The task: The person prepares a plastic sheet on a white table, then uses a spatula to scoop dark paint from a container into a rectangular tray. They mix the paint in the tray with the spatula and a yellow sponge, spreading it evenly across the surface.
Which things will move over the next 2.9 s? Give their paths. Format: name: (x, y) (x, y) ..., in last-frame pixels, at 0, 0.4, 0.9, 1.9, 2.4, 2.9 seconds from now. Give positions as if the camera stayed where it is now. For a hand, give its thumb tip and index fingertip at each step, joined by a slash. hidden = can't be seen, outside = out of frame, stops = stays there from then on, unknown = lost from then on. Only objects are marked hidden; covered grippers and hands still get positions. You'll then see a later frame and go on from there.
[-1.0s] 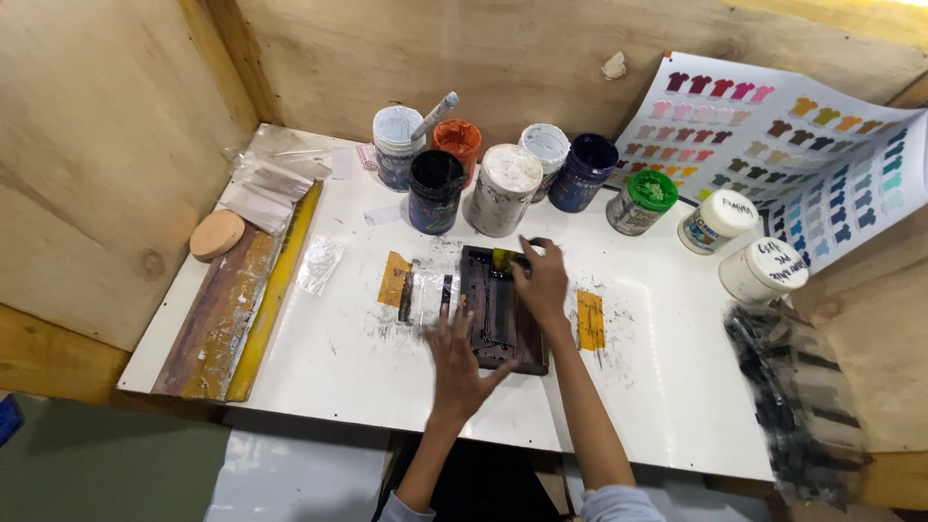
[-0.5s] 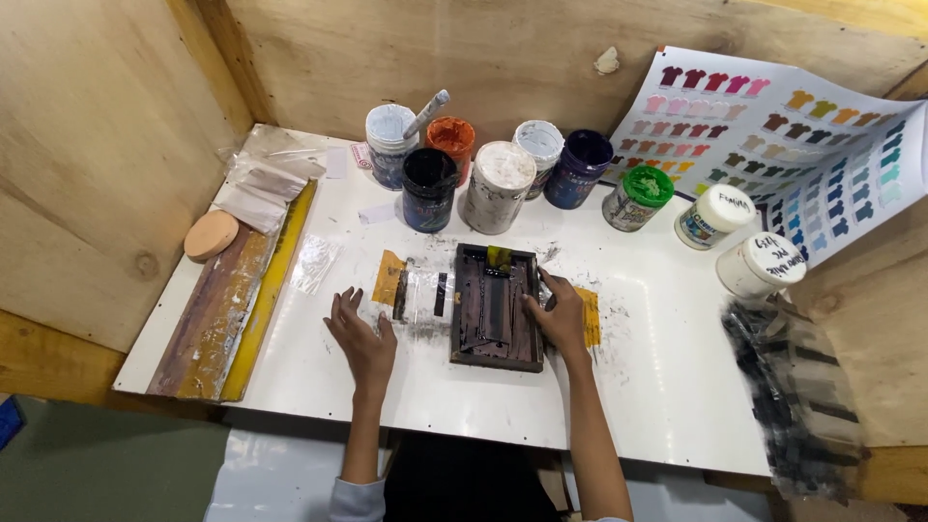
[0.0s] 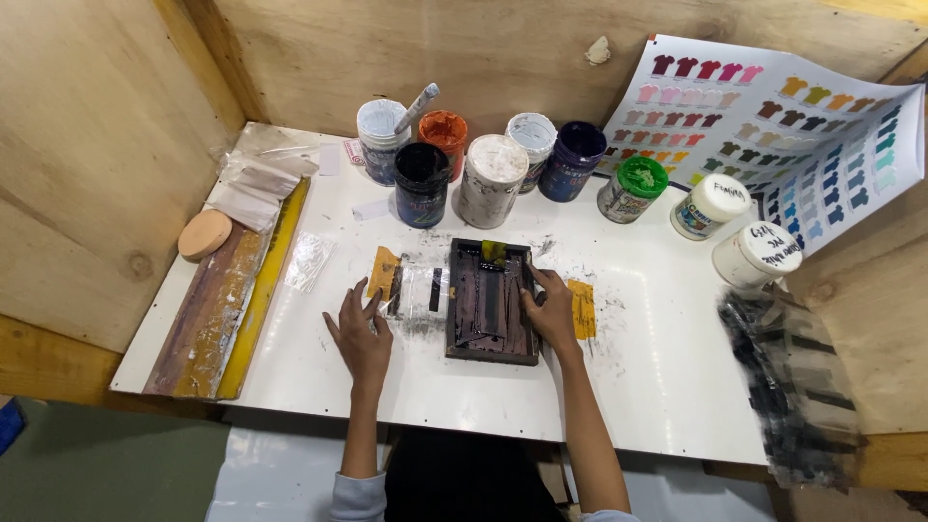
dark rectangular wooden tray (printing frame): (492, 302) (492, 301) (498, 294) (583, 297) (543, 301) (538, 301)
left hand: (376, 320)/(364, 283) (376, 319)/(363, 283) (376, 321)/(360, 285) (366, 318)/(349, 285) stops
right hand: (526, 291)/(529, 263) (526, 289)/(526, 266) (534, 286)/(533, 263) (619, 291)/(636, 268) (576, 290)/(581, 254) (571, 291)/(575, 251)

